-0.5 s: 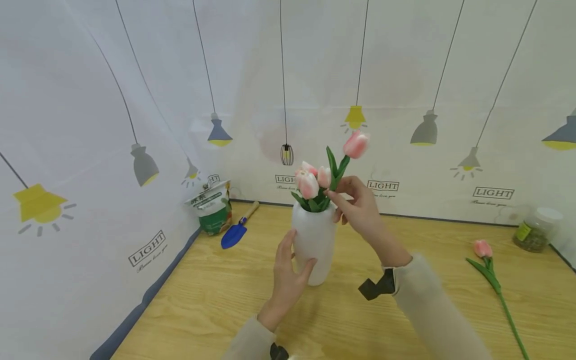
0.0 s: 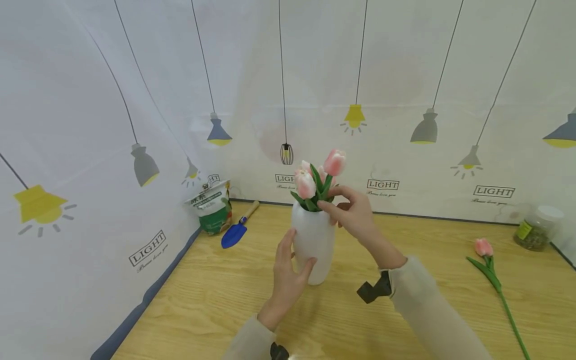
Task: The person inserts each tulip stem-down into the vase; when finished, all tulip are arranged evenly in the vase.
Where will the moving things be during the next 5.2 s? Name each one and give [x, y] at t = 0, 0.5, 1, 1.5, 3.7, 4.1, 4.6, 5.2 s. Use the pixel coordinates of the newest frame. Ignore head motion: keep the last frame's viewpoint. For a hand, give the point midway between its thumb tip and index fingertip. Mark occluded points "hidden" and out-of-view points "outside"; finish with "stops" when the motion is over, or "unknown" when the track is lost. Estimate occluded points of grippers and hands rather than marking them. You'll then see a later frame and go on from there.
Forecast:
pink tulip with green stem: [330, 175] [327, 180] [325, 184] [323, 191] stops
pink tulip with green stem: [494, 279] [494, 279] [494, 279] [494, 279] [463, 268] [436, 219] [429, 144] [430, 118]
right hand: [321, 198] [319, 202] [319, 201] [319, 206] [453, 266] [425, 217] [411, 148] [407, 126]

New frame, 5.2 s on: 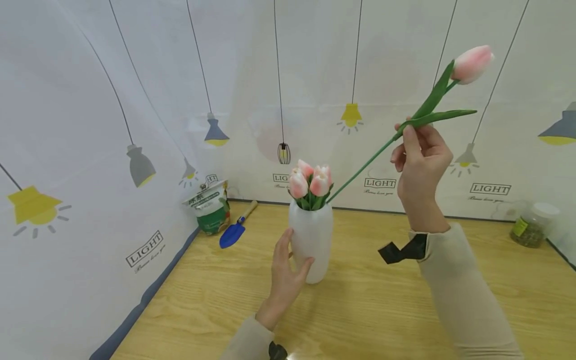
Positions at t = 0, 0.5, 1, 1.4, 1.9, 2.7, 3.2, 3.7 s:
pink tulip with green stem: [417, 119] [412, 115] [392, 119] [372, 143] [362, 138] [337, 170] [336, 174] [330, 176]
right hand: [400, 126] [393, 125] [373, 130] [358, 148] [352, 147] [328, 188] [325, 196] [325, 195]

